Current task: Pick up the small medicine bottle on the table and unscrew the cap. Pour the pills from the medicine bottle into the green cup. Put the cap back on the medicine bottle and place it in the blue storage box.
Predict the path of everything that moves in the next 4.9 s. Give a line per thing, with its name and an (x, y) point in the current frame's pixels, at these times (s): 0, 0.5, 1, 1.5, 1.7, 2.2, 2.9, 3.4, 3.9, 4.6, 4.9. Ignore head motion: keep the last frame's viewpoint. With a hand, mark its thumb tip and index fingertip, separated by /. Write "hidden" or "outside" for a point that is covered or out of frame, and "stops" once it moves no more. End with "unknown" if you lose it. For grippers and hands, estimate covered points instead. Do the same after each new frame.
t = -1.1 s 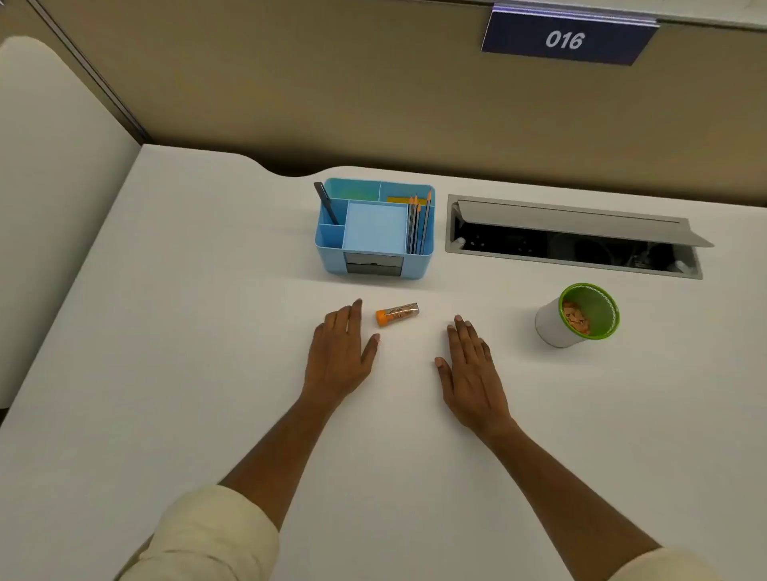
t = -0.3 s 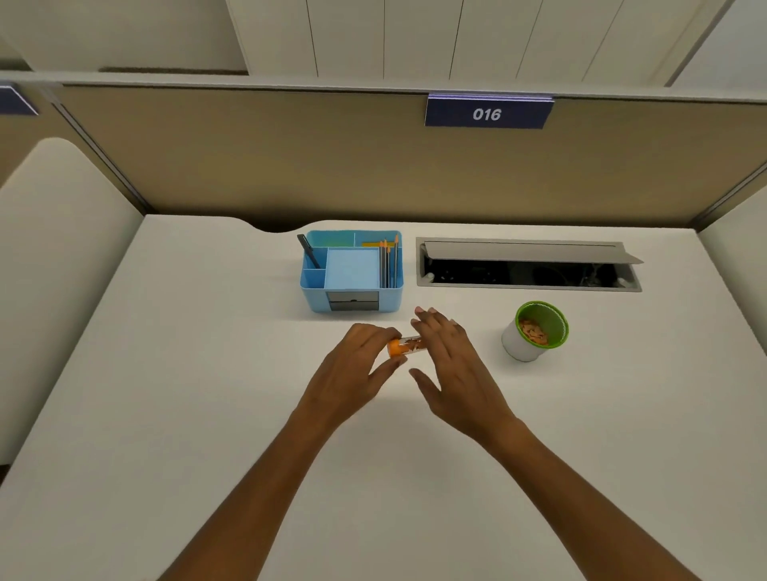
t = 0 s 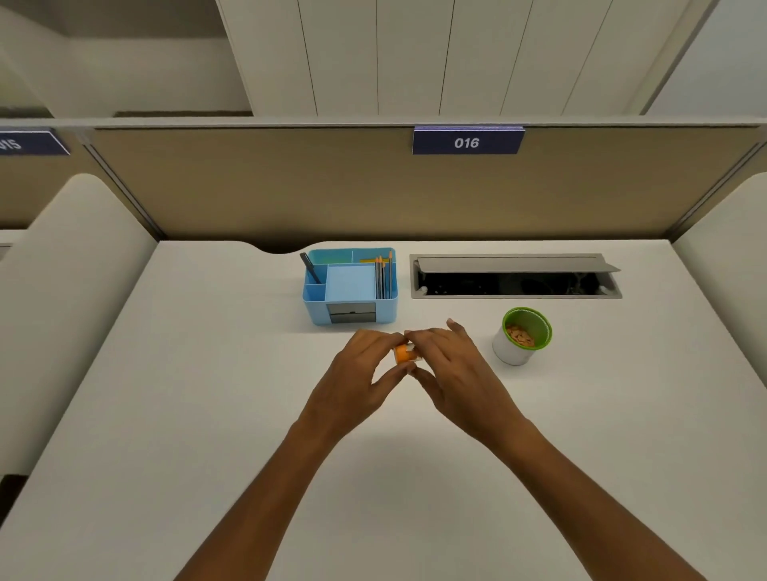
small clear medicine bottle: (415, 352) hidden hidden hidden (459, 374) (529, 331) (542, 324) (509, 312) (429, 339) (427, 353) (427, 361)
orange bottle cap: (403, 353) (412, 367) (420, 366) (429, 361) (442, 361) (421, 350) (421, 346) (410, 327) (385, 335) (397, 357) (396, 364)
left hand: (408, 368)/(404, 338) (416, 374)/(413, 354) (423, 370)/(425, 355) (431, 362)/(437, 359) (432, 351)/(443, 347) (409, 344)/(417, 337) (411, 339)/(415, 332) (401, 326)/(402, 315) (380, 338)/(382, 317) (389, 347)/(396, 338) (393, 350)/(402, 349)
right hand: (412, 377)/(411, 339) (426, 394)/(420, 359) (426, 388)/(422, 365) (428, 383)/(433, 365) (434, 371)/(444, 342) (529, 335)/(532, 321) (549, 330)/(548, 310) (509, 326)/(518, 308) (435, 352)/(431, 321) (427, 364)/(417, 335) (428, 373)/(418, 342)

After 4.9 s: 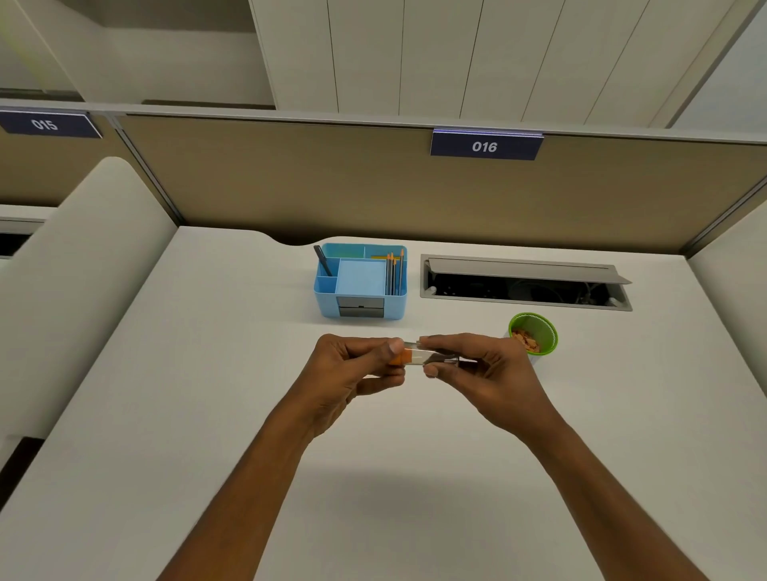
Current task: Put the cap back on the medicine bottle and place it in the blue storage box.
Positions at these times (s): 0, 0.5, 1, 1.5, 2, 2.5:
small clear medicine bottle: (431, 356) (437, 359) (421, 332) (401, 283) (370, 273) (366, 281)
orange bottle cap: (401, 356) (409, 354) (394, 328) (377, 280) (352, 272) (349, 280)
left hand: (399, 342)/(408, 342) (407, 354)/(415, 333) (390, 327)/(395, 309) (352, 313)/(345, 295) (348, 344)/(330, 320) (352, 352)/(334, 331)
right hand: (431, 367)/(424, 336) (440, 355)/(425, 348) (422, 341)/(420, 313) (408, 294)/(411, 274) (376, 280)/(382, 266) (373, 286)/(378, 273)

